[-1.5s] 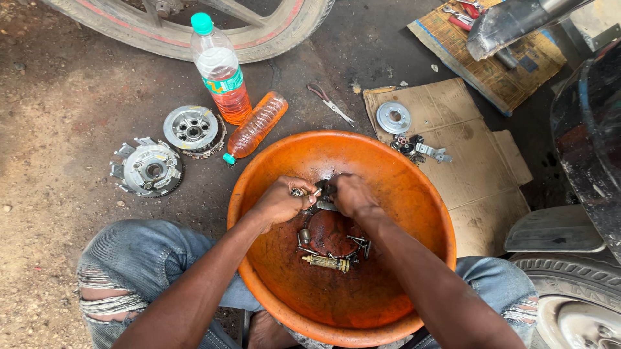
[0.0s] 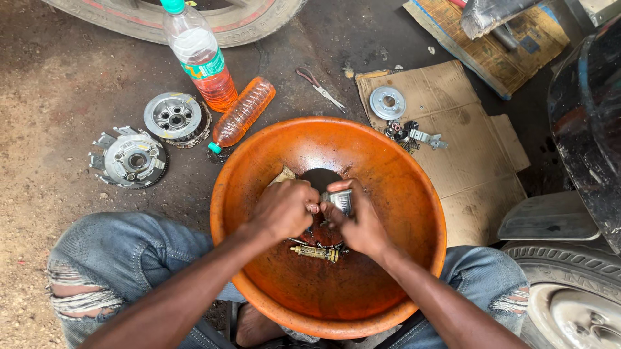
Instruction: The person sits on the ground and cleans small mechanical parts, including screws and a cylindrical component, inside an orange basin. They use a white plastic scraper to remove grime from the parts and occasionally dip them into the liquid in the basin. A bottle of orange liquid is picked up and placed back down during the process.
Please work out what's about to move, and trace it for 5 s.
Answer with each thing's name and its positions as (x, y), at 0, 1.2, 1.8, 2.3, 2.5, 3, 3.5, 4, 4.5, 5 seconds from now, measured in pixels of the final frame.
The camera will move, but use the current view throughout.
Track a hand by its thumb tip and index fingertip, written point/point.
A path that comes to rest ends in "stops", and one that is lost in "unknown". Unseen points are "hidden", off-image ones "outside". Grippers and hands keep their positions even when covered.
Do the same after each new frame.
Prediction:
small silver brush head: (339, 202) (336, 204) (332, 209) (334, 211) (335, 212) (345, 201) (352, 189) (350, 192) (332, 203) (334, 197)
bunch of long metal screws: (312, 207) (318, 199) (309, 199) (309, 202) (317, 201) (316, 203) (307, 203) (302, 196) (307, 203) (308, 200)
left hand: (301, 212)/(312, 202) (304, 201)/(316, 193) (318, 216)/(303, 214) (310, 215)/(310, 218) (303, 205)/(313, 202) (308, 204)/(314, 203) (315, 212)/(321, 209) (320, 205)/(322, 200) (300, 215)/(311, 212) (308, 210)/(314, 208)
right hand: (327, 208)/(331, 191) (338, 200)/(336, 187) (321, 215)/(325, 202) (322, 218)/(323, 208) (335, 206)/(342, 197) (333, 198)/(340, 191) (339, 188)/(344, 182) (336, 199)/(338, 189) (334, 218)/(325, 197) (328, 213)/(335, 189)

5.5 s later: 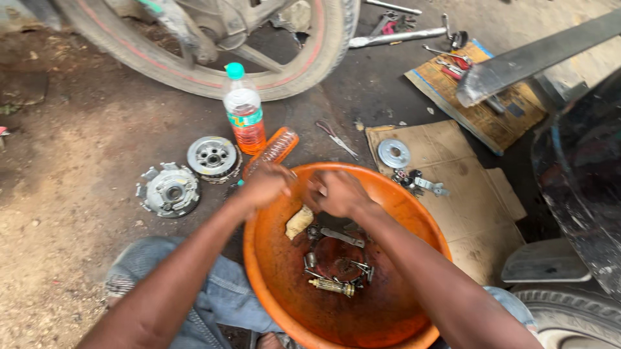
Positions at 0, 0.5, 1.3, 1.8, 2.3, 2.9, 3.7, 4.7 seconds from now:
small ribbed bottle of orange liquid: (273, 152) (295, 133) (313, 127) (319, 125) stops
flat scraper blade: (342, 237) (342, 237) (342, 237) (342, 237) (342, 237) (363, 220) (373, 201) (379, 201)
bunch of long metal screws: (289, 176) (231, 136) (254, 141) (278, 160) (343, 214) (333, 214) (339, 217) (342, 214)
left hand: (288, 180)/(295, 180) (238, 139)/(237, 139) (264, 140)/(263, 140) (287, 163)/(288, 155) (352, 219)/(354, 215) (346, 224)/(351, 216) (353, 223)/(353, 216) (358, 225)/(357, 220)
right hand: (316, 196)/(314, 182) (259, 166)/(260, 160) (313, 101)/(308, 103) (345, 141)/(363, 124) (379, 241)/(380, 234) (385, 219)/(378, 211) (368, 207)/(371, 192) (366, 214)/(362, 203)

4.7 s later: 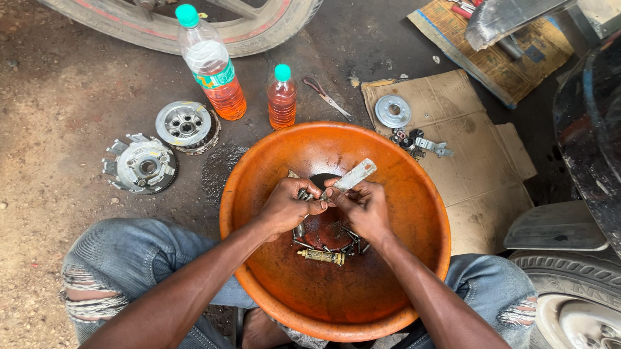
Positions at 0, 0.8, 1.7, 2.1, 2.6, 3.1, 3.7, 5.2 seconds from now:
left hand: (324, 208)/(323, 202) (324, 207)/(324, 200) (328, 207)/(323, 200) (327, 205)/(323, 198) (328, 206)/(324, 199) (325, 205)/(326, 196) (318, 204)/(322, 198) (305, 211)/(320, 198)
right hand: (332, 195)/(328, 184) (331, 193)/(328, 184) (333, 194)/(332, 185) (335, 192)/(334, 186) (333, 193)/(332, 187) (340, 188)/(338, 186) (340, 195)/(339, 193) (332, 197)/(334, 199)

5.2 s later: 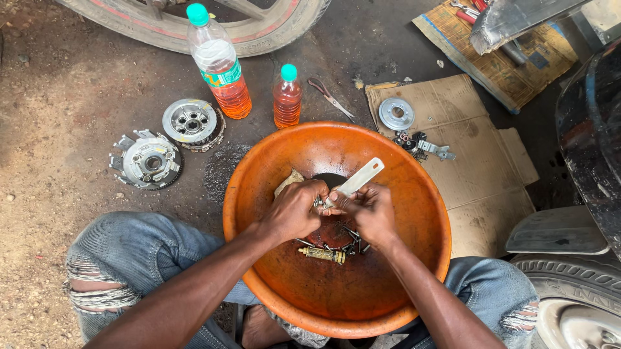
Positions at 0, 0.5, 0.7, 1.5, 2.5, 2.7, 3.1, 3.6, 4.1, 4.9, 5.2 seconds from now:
flat scraper blade: (356, 181) (357, 181) (362, 178) (360, 174) (362, 173) (365, 173) (343, 196) (328, 202) stops
small silver brush head: hidden hidden (369, 232) (369, 232) (369, 232) (369, 232) (369, 232) hidden hidden (329, 190) (369, 201)
bunch of long metal screws: (320, 203) (319, 201) (319, 201) (318, 199) (309, 201) (303, 201) (287, 205) (289, 202) (296, 195) (305, 201) (298, 207)
left hand: (309, 210)/(324, 198) (312, 208)/(323, 198) (308, 207)/(321, 196) (326, 211)/(327, 201) (333, 216)/(328, 195) (327, 203)/(327, 195) (304, 162)/(307, 180) (311, 185)/(314, 180) (311, 196)/(319, 176) (322, 203)/(327, 182) (313, 191)/(318, 178)
right hand: (335, 197)/(337, 200) (335, 197)/(334, 195) (342, 192)/(341, 192) (336, 196)/(335, 191) (350, 191)/(347, 189) (358, 194)/(360, 188) (364, 213)/(364, 192) (368, 201)/(354, 189) (347, 181)/(337, 174) (345, 203)/(324, 178) (379, 206)/(365, 190)

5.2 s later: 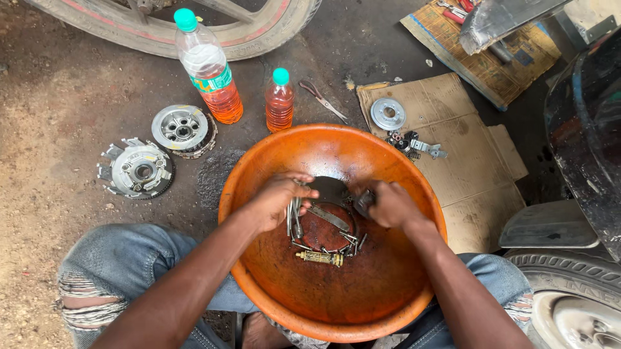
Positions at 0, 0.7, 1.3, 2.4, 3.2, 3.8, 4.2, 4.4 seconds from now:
small silver brush head: (364, 202) (358, 226) (373, 236) (329, 183) (327, 200) (342, 195) (338, 208) (330, 219)
bunch of long metal screws: (294, 210) (280, 188) (300, 192) (296, 186) (308, 198) (306, 193) (307, 194) (307, 207)
left hand: (308, 193)/(313, 181) (314, 177)/(308, 181) (324, 207)/(324, 195) (313, 191)/(313, 190) (305, 210)/(312, 204) (323, 200)/(320, 204) (313, 203)/(313, 205) (310, 205)/(313, 210)
right hand: (374, 206)/(359, 192) (359, 243)/(370, 237) (341, 216)/(340, 191) (346, 190)/(334, 174) (329, 218)/(326, 194) (333, 208)/(333, 196) (331, 209)/(329, 199) (328, 220)/(322, 211)

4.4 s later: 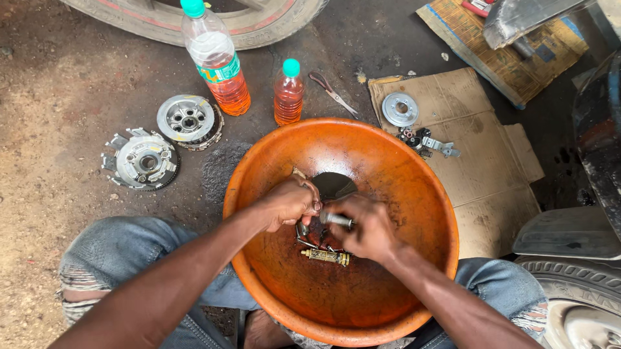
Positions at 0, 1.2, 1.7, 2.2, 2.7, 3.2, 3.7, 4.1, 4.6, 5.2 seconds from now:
flat scraper blade: (337, 214) (337, 214) (337, 214) (337, 214) (337, 214) (341, 214) (362, 175) (356, 174) (351, 175) (349, 178)
small silver brush head: (336, 220) (340, 218) (340, 216) (360, 203) (362, 200) (363, 196) hidden hidden hidden hidden
bunch of long metal screws: (312, 206) (312, 198) (312, 195) (311, 194) (309, 190) (305, 192) (309, 196) (311, 196) (314, 199) (316, 201)
left hand: (315, 203)/(318, 209) (309, 209)/(319, 204) (314, 211)/(319, 213) (324, 205)/(327, 206) (322, 200)/(326, 198) (324, 201)/(334, 195) (326, 203)/(332, 200) (328, 202)/(332, 207) (328, 206)/(331, 211) (329, 211)/(330, 216)
right hand: (334, 220)/(328, 211) (329, 219)/(333, 210) (339, 223)/(334, 209) (349, 219)/(354, 211) (351, 223)/(357, 207) (361, 227)/(357, 227) (346, 187)/(345, 183) (341, 191)/(337, 179) (338, 196)/(333, 183) (341, 201)/(334, 187)

